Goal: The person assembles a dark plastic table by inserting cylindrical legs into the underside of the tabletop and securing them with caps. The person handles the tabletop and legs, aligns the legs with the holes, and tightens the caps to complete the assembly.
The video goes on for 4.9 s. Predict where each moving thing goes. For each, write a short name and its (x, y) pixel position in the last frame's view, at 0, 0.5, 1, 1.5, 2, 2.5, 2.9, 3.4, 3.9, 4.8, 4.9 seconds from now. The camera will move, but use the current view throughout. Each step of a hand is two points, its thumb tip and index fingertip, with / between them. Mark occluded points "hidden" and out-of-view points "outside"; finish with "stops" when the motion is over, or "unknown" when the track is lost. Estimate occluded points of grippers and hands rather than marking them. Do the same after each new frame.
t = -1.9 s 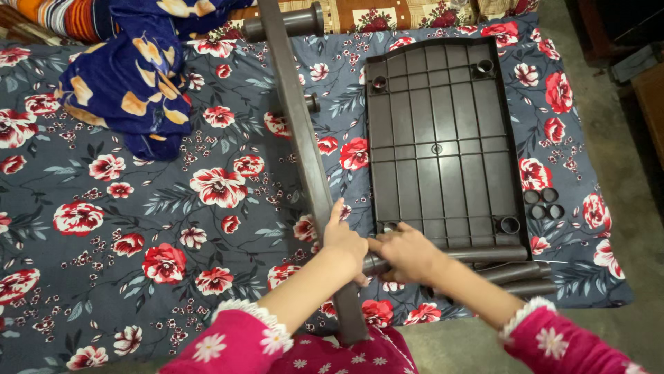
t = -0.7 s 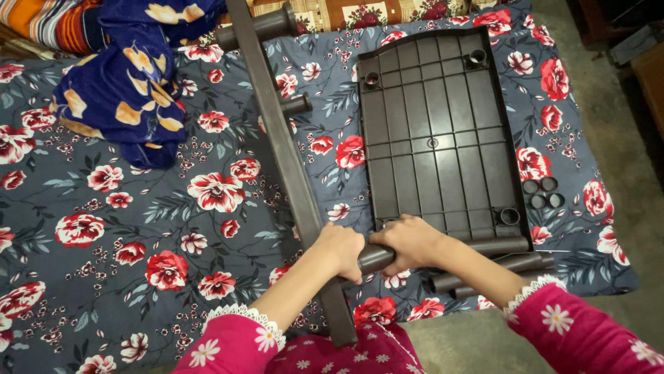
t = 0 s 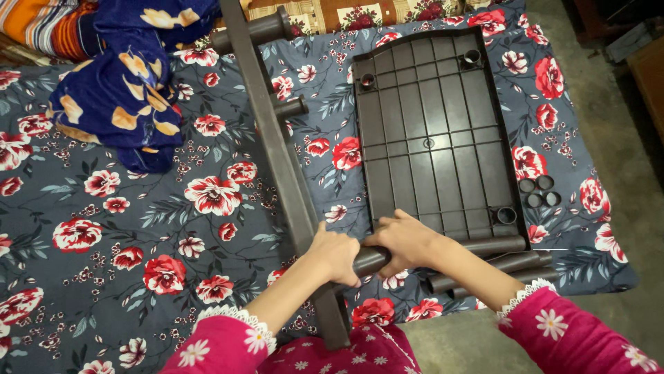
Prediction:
dark plastic table panel with legs: (284, 168) (285, 167) (284, 171) (284, 167) (278, 168) (281, 169) (275, 169) (271, 175) (219, 204) stops
short dark plastic leg: (378, 258) (382, 257) (377, 259) (380, 257) (382, 256) (385, 256) (382, 255) (392, 242) (400, 231) (420, 198) (421, 199)
left hand: (353, 288)/(344, 259) (360, 282)/(354, 246) (354, 288)/(343, 258) (362, 279)/(357, 243) (359, 285)/(349, 251) (363, 286)/(351, 248) (360, 288)/(354, 248) (384, 249)/(379, 231) (384, 212)/(386, 219) (417, 189)/(414, 191) (420, 185)/(418, 192)
right hand: (388, 279)/(371, 250) (389, 274)/(374, 239) (389, 278)/(376, 247) (390, 261)/(382, 242) (397, 268)/(383, 243) (393, 270)/(382, 243) (393, 271)/(380, 238) (407, 257)/(408, 228) (406, 252)/(417, 221) (414, 215)/(426, 185) (415, 215)/(425, 188)

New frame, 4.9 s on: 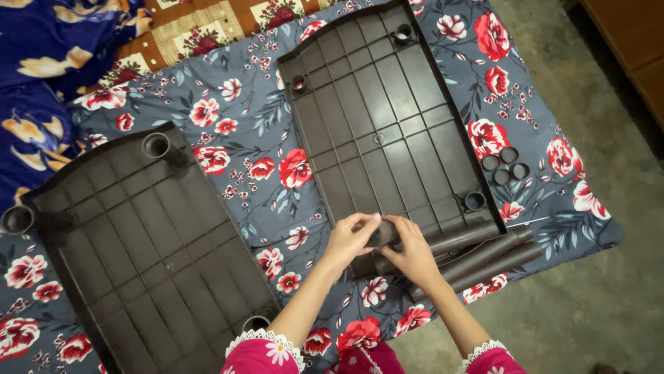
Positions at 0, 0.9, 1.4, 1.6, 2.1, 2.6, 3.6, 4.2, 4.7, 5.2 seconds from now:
dark plastic table panel with legs: (168, 266) (168, 266) (168, 266) (168, 266) (168, 266) (168, 266) (168, 266) (168, 266) (153, 278) (138, 279)
short dark plastic leg: (381, 234) (397, 291) (379, 307) (380, 306) (386, 298) (387, 299) stops
short dark plastic leg: (256, 325) (256, 325) (256, 325) (256, 325) (256, 325) (256, 325) hidden hidden (240, 356) (214, 361)
left hand: (376, 218)/(378, 221) (391, 253)/(396, 273) (374, 281)/(376, 296) (374, 287)/(374, 292) (377, 298)/(376, 296) (368, 299)/(372, 300) (272, 359)/(276, 323) (254, 352)/(266, 326) outside/(252, 349) outside/(220, 364)
right hand: (380, 249)/(385, 216) (398, 290)/(396, 289) (382, 310)/(375, 314) (383, 309)/(378, 312) (383, 307)/(379, 311) (400, 307)/(399, 303) (320, 314)/(318, 311) (297, 323)/(303, 314) (289, 345)/(291, 320) (261, 335)/(274, 321)

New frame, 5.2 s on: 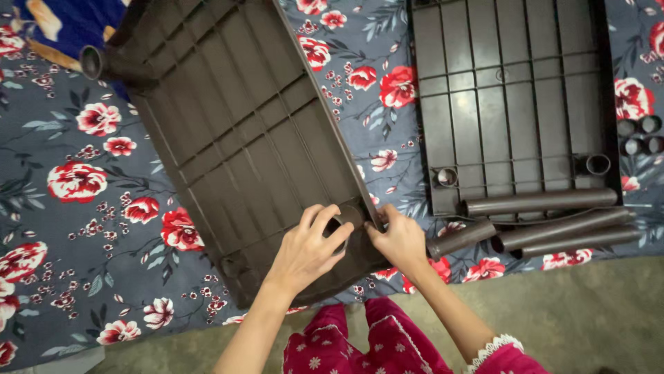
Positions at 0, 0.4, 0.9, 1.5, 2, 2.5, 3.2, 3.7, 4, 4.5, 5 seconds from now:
dark plastic table panel with legs: (252, 137) (250, 133) (252, 131) (244, 129) (232, 129) (230, 126) (230, 125) (231, 130) (229, 124) (233, 125) (230, 132)
short dark plastic leg: (340, 223) (342, 214) (352, 208) (333, 231) (324, 238) (315, 245) (315, 240) (310, 254) (302, 264) (307, 252) (307, 249)
left hand: (341, 249)/(349, 226) (345, 236)/(343, 219) (332, 243)/(330, 215) (313, 230)/(313, 227) (312, 248)/(311, 235) (313, 275)/(305, 256) (304, 253)/(301, 237) (306, 281)/(300, 260) (317, 284)/(312, 277) (297, 241)/(290, 236) (303, 269)/(298, 254)
right hand: (367, 223)/(379, 215) (378, 210)/(388, 198) (386, 211)/(393, 192) (376, 235)/(386, 209) (364, 246)/(375, 212) (358, 250)/(369, 197) (352, 248)/(372, 198) (357, 253)/(373, 192) (357, 252)/(369, 191) (356, 249)/(381, 198) (350, 256)/(363, 213)

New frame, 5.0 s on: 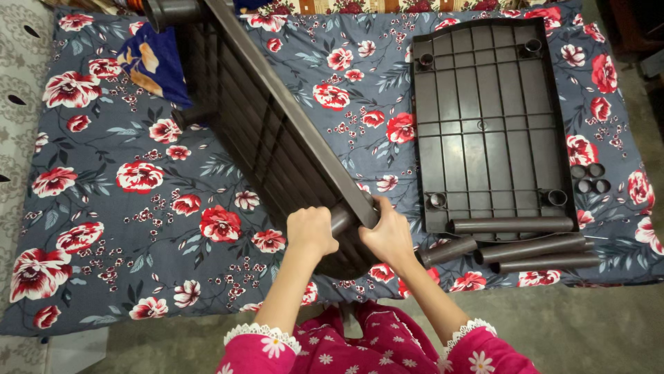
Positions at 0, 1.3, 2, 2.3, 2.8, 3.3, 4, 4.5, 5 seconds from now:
dark plastic table panel with legs: (277, 137) (273, 136) (269, 135) (271, 136) (269, 138) (263, 137) (269, 137) (267, 137) (275, 139)
short dark plastic leg: (330, 223) (323, 236) (311, 246) (317, 239) (320, 240) (310, 248) (322, 236) (316, 244) (325, 232)
left hand: (325, 240)/(322, 229) (319, 250)/(314, 235) (320, 263)/(317, 263) (318, 258)/(305, 237) (312, 257)/(308, 241) (315, 270)/(314, 267) (308, 258)/(307, 234) (313, 273)/(306, 258) (307, 237)/(306, 224)
right hand: (364, 226)/(375, 197) (358, 235)/(363, 198) (355, 236)/(360, 202) (355, 238)/(363, 204) (358, 239)/(361, 204) (354, 240)/(358, 208) (359, 234)/(361, 210) (359, 234)/(361, 212) (365, 231)/(367, 212)

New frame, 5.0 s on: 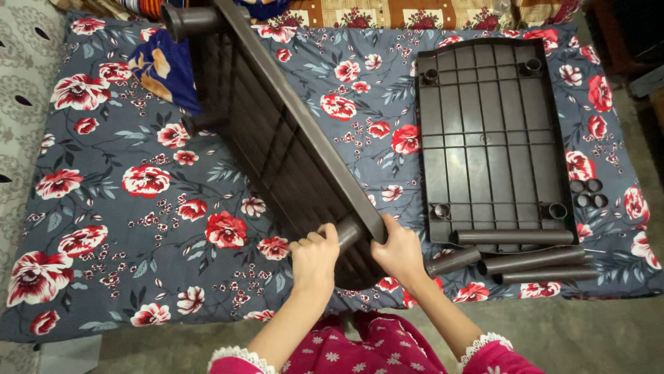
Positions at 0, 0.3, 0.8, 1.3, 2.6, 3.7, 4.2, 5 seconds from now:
dark plastic table panel with legs: (288, 145) (288, 143) (287, 147) (286, 143) (285, 145) (289, 144) (295, 138) (310, 152)
short dark plastic leg: (336, 240) (334, 244) (328, 250) (334, 243) (327, 247) (336, 246) (333, 253) (372, 222)
left hand: (318, 244)/(317, 231) (324, 270)/(319, 244) (330, 279)/(324, 266) (313, 246)/(313, 235) (316, 279)/(309, 254) (323, 272)/(319, 254) (329, 277)/(335, 274) (385, 243)/(382, 221)
right hand: (376, 239)/(378, 220) (376, 242)/(377, 219) (372, 250)/(368, 224) (367, 248)/(350, 214) (354, 252)/(338, 219) (387, 241)/(387, 221) (395, 233)/(392, 211) (398, 241)/(396, 212)

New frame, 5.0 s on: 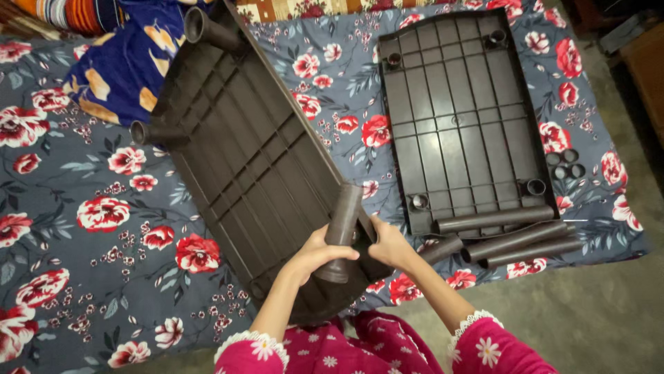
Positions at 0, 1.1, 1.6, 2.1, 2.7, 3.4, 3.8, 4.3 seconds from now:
dark plastic table panel with legs: (265, 166) (277, 162) (274, 169) stops
short dark plastic leg: (340, 233) (369, 208) (364, 210) (372, 214) (435, 245) (438, 270) (428, 263) (428, 260)
left hand: (355, 255)/(352, 229) (381, 227)/(365, 206) (375, 227)/(364, 212) (379, 237)/(360, 216) (432, 269)/(420, 242) (427, 287)/(423, 275) (422, 291)/(417, 274) (413, 277)/(413, 265)
right hand: (374, 244)/(369, 214) (378, 206)/(368, 211) (373, 211)/(364, 217) (388, 209)/(377, 217) (444, 244)/(439, 243) (443, 265)/(440, 269) (437, 267)/(431, 270) (440, 258)/(435, 255)

